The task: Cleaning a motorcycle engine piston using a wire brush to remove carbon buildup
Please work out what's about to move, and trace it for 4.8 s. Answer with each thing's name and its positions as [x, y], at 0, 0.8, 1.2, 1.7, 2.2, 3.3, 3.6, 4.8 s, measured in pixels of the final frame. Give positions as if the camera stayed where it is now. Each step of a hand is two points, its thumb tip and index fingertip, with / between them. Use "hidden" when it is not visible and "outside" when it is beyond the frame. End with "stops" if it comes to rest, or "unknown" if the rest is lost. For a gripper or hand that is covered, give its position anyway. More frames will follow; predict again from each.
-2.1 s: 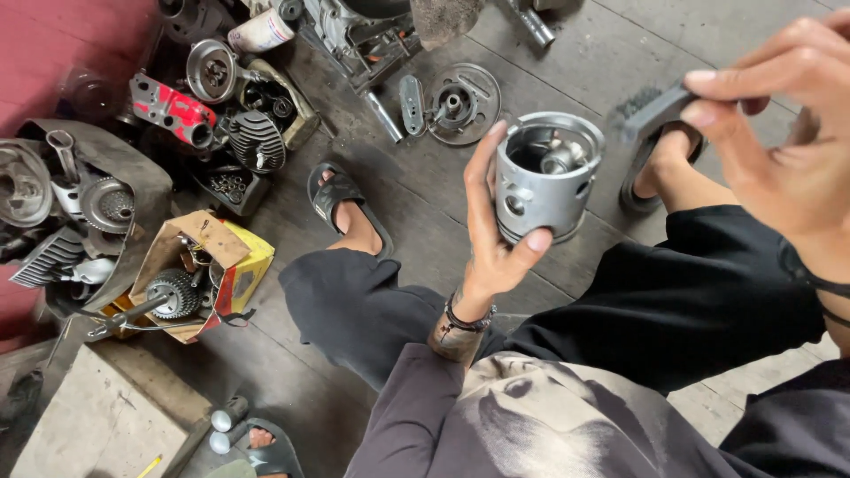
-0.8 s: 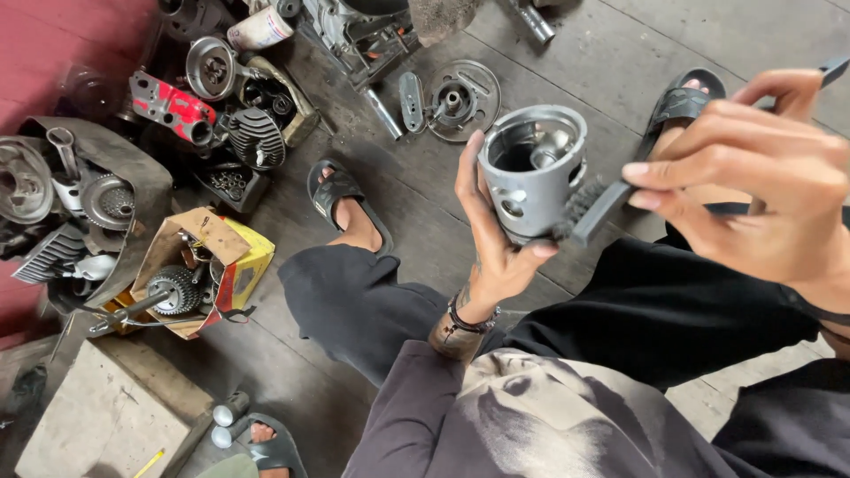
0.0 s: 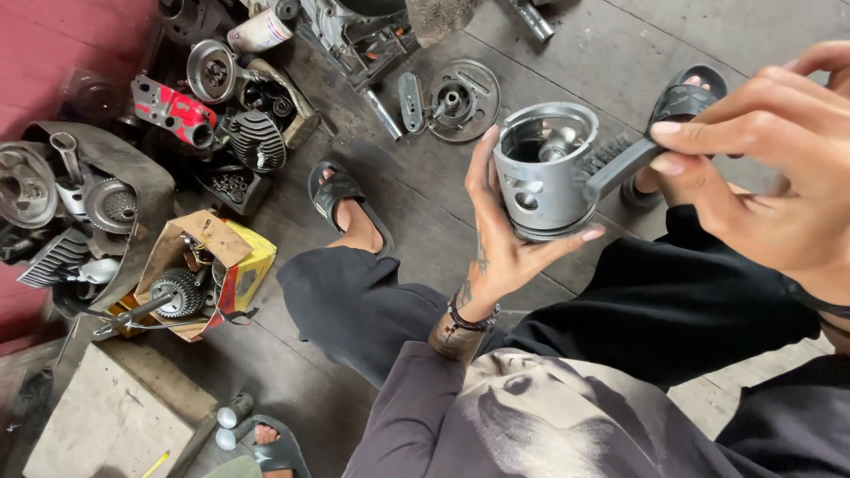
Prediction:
silver engine piston: [546, 170] [533, 161] [541, 174] [526, 172] [522, 170] [580, 174] [554, 162] [524, 181]
black-handled wire brush: [717, 119] [687, 165] [677, 167] [675, 192] [686, 150] [725, 161] [674, 56] [663, 107]
left hand: [595, 237]/[484, 138] [570, 196]/[501, 133] [571, 200]/[520, 142] [570, 197]/[499, 136] [569, 225]/[485, 132] [549, 213]/[560, 117] [527, 176]/[547, 131] [478, 199]/[493, 91]
right hand: [647, 143]/[658, 143] [611, 164]/[617, 179] [602, 186]/[610, 180] [592, 205]/[599, 195] [619, 174]/[622, 165] [597, 190]/[618, 68] [666, 105]/[658, 15] [616, 148]/[620, 126]

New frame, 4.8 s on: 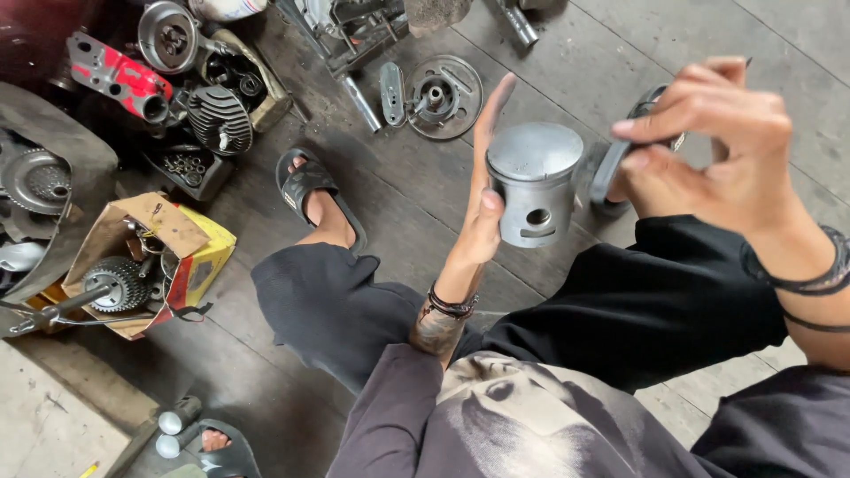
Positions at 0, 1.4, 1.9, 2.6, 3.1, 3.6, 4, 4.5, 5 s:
silver engine piston: [534, 183] [536, 148] [528, 143] [523, 166] [539, 169] [545, 176] [537, 198] [537, 148] [525, 140]
black-handled wire brush: [671, 119] [695, 122] [660, 118] [750, 63] [681, 107] [662, 125] [666, 134] [692, 111] [688, 151]
left hand: [491, 199]/[503, 88] [568, 181]/[465, 87] [563, 181]/[469, 86] [527, 193]/[557, 115] [559, 204]/[554, 106] [547, 202]/[561, 101] [539, 236]/[569, 103] [582, 179]/[468, 100] [555, 162]/[453, 104]
right hand: [622, 157]/[625, 135] [609, 152]/[611, 141] [592, 153]/[600, 140] [745, 59]/[721, 49] [620, 144]/[640, 135] [616, 143]/[637, 130] [622, 152]/[631, 139] [606, 140]/[636, 125] [600, 152]/[640, 151]

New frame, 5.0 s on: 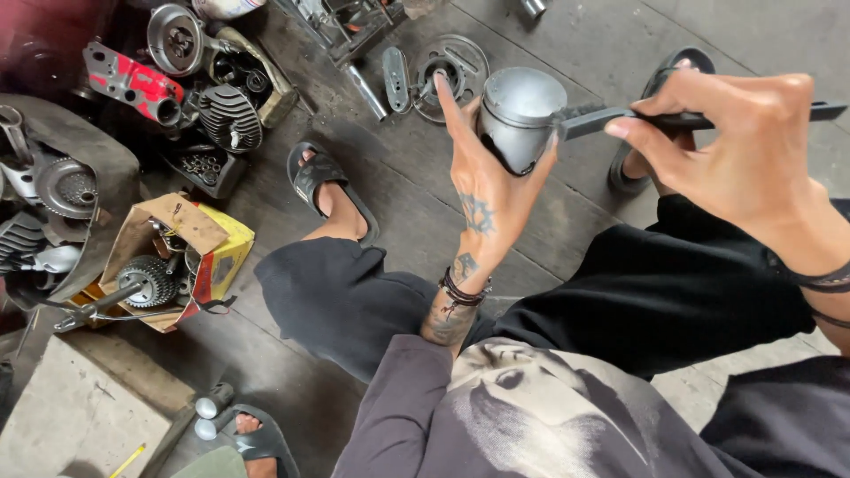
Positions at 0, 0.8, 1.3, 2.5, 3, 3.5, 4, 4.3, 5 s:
silver engine piston: [521, 118] [600, 164] [536, 176] [524, 168] [524, 170] [533, 172] [534, 174] [530, 177] [532, 182]
black-handled wire brush: [697, 119] [746, 139] [677, 112] [662, 137] [664, 136] [673, 129] [670, 133] [677, 126] [673, 146]
left hand: [555, 140]/[441, 86] [623, 216]/[573, 124] [507, 142]/[505, 115] [505, 146]/[479, 124] [505, 147]/[487, 121] [517, 150]/[524, 126] [520, 152]/[527, 132] [506, 154]/[521, 135] [501, 163]/[518, 142]
right hand: [601, 127]/[645, 123] [700, 150]/[718, 143] [583, 186]/[617, 151] [552, 203]/[596, 179] [553, 211]/[597, 180] [548, 203]/[595, 171] [554, 202]/[600, 174] [559, 201]/[603, 176] [563, 229]/[603, 189]

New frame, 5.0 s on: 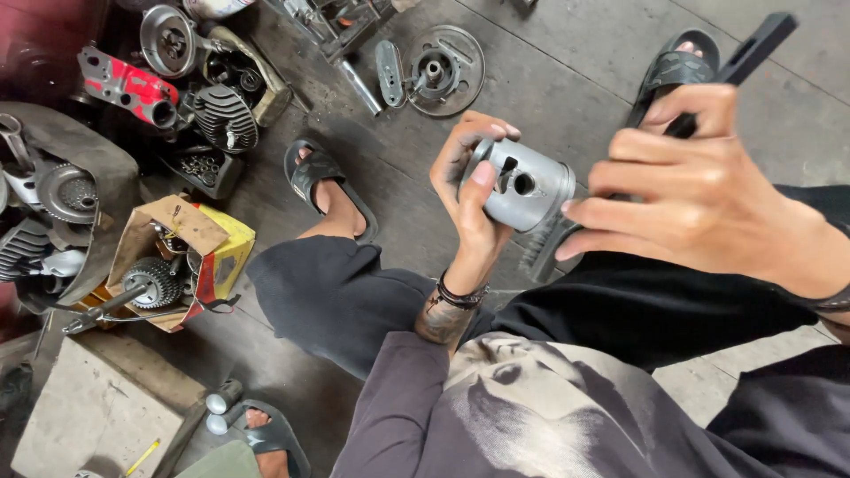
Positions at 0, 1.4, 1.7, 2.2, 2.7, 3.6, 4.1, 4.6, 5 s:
silver engine piston: [521, 185] [515, 194] [513, 200] [525, 205] [511, 195] [522, 151] [546, 177] [534, 176] [529, 169]
black-handled wire brush: [664, 143] [641, 119] [647, 124] [635, 117] [647, 109] [607, 115] [663, 175] [659, 161] [649, 197]
left hand: [487, 166]/[505, 143] [461, 163]/[482, 107] [465, 164]/[492, 109] [473, 157]/[506, 124] [463, 142]/[506, 93] [476, 131]/[520, 113] [525, 162]/[532, 124] [508, 141]/[550, 106] [502, 147]/[531, 87]
right hand: [553, 231]/[595, 189] [557, 217]/[601, 160] [562, 209]/[602, 155] [554, 205]/[599, 147] [552, 215]/[600, 161] [592, 126]/[615, 130] [603, 218]/[614, 203] [584, 214]/[634, 174] [581, 217]/[635, 188]

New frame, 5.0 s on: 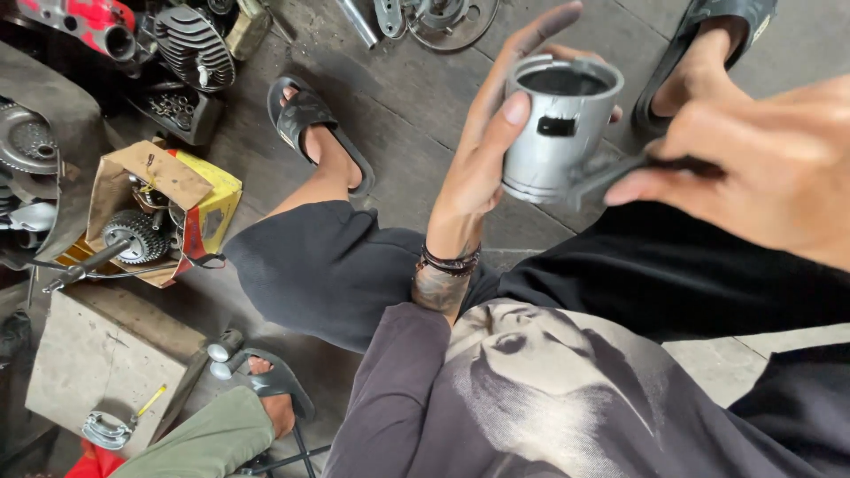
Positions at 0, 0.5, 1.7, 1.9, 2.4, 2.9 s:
silver engine piston: [558, 127] [542, 119] [537, 129] [528, 130] [527, 125] [527, 122]
black-handled wire brush: [704, 165] [703, 140] [691, 105] [689, 104] [699, 99] [707, 100]
left hand: [527, 99]/[567, 12] [525, 100]/[583, 36] [510, 123]/[557, 51] [496, 122]/[542, 47] [498, 123]/[529, 47] [488, 119]/[520, 44]
right hand: [614, 187]/[685, 151] [591, 177]/[663, 143] [598, 177]/[636, 138] [597, 175]/[633, 129] [588, 174]/[627, 134] [575, 180]/[622, 137]

